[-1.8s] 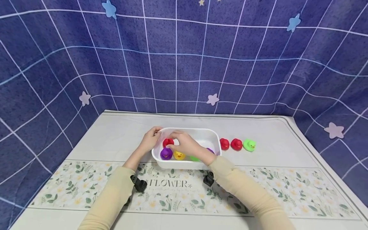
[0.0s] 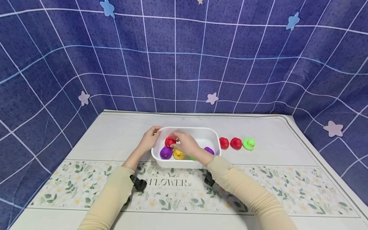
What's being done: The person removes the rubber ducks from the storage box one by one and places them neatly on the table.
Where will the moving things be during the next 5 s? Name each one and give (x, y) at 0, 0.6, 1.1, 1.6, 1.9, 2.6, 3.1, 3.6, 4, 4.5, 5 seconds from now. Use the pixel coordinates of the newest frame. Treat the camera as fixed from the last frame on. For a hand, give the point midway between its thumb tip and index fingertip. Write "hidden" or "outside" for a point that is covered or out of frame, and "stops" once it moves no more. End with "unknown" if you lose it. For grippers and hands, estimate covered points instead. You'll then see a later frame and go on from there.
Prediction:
red rubber duck: (170, 142) (175, 142) (175, 142) (174, 141) (174, 140) (178, 141) (186, 140) (193, 138) (201, 137) (209, 135) (216, 135)
right hand: (167, 142) (168, 141) (170, 142) (169, 140) (168, 138) (172, 140) (180, 138) (188, 136) (196, 135) (205, 133) (212, 134)

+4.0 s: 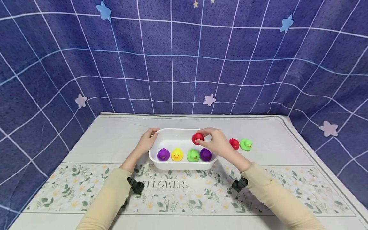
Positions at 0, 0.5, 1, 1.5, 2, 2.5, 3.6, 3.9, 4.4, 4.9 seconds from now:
red rubber duck: (198, 139) (206, 137) (213, 137) (216, 137) (223, 138) (232, 138) (247, 139) (249, 138) (254, 138) (258, 141)
right hand: (193, 137) (202, 135) (209, 135) (213, 136) (221, 136) (231, 136) (245, 137) (248, 136) (253, 136) (257, 139)

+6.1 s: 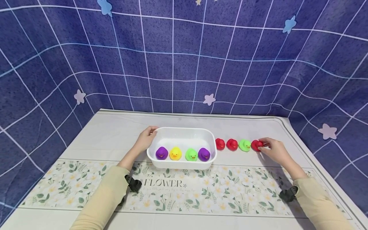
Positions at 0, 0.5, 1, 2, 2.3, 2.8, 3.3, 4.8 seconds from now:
right hand: (256, 144) (256, 142) (253, 137) (230, 138) (222, 140) (210, 140) (202, 146) (200, 155)

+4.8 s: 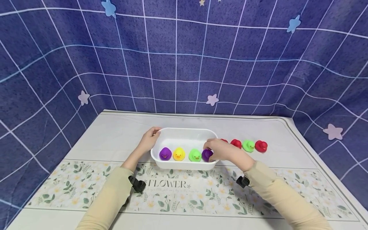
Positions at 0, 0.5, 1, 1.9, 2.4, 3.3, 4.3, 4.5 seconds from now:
purple rubber duck: (207, 155) (207, 153) (206, 151) (217, 146) (224, 147) (228, 154) (227, 157) (227, 157)
right hand: (203, 156) (200, 154) (202, 150) (213, 146) (221, 147) (225, 154) (223, 157) (223, 157)

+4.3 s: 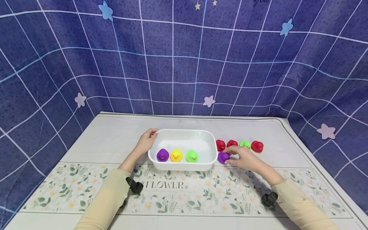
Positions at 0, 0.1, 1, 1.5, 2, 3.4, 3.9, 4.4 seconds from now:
right hand: (220, 158) (220, 158) (211, 146) (200, 149) (193, 152) (188, 156) stops

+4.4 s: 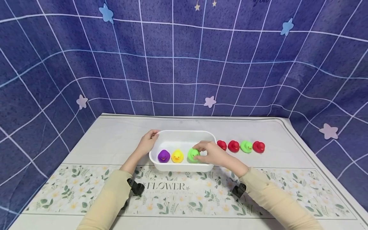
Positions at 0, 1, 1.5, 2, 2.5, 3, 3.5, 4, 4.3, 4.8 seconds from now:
green rubber duck: (194, 155) (203, 149) (211, 148) (216, 149) (220, 149) (225, 150) (230, 151) (235, 153) (237, 154) (238, 158)
right hand: (189, 155) (199, 148) (207, 148) (213, 148) (218, 148) (223, 151) (228, 151) (233, 152) (234, 154) (235, 157)

